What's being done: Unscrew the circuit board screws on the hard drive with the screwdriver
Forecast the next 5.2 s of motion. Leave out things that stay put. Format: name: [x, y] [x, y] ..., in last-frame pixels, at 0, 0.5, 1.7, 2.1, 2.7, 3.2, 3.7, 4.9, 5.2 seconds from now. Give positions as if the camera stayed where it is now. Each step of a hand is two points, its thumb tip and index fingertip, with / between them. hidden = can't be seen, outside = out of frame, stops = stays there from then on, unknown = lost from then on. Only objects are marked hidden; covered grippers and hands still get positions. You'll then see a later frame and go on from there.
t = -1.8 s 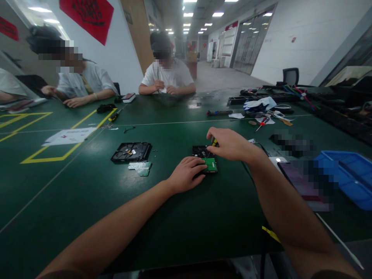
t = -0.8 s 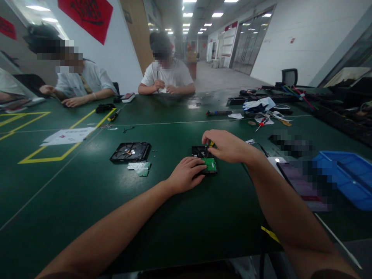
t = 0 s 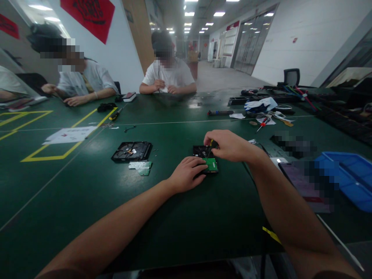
right hand: [213, 148]/[207, 147] [210, 146]/[209, 141] [211, 146]/[207, 143] [211, 144]/[209, 139] [211, 145]/[207, 142] [209, 142]/[210, 138] [210, 143]/[209, 139] [211, 144]/[206, 138] [211, 144]/[205, 141]

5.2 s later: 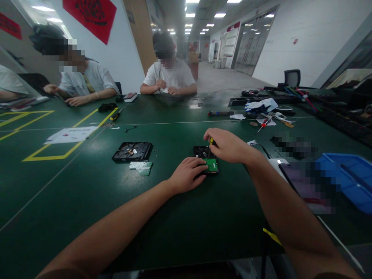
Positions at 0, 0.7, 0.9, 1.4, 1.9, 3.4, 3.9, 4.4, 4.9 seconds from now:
right hand: [212, 144]/[206, 141] [210, 142]/[206, 139] [211, 143]/[205, 137] [208, 142]/[201, 139] [214, 141]/[206, 138] [213, 139]/[212, 137] [215, 139]/[208, 138] stops

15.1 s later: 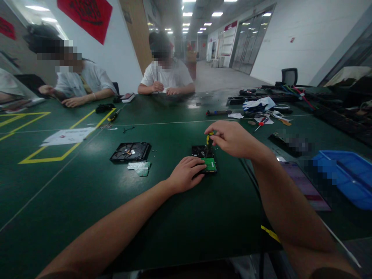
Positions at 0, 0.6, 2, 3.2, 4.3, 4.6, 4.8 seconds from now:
right hand: [214, 136]/[205, 135] [210, 138]/[208, 135] stops

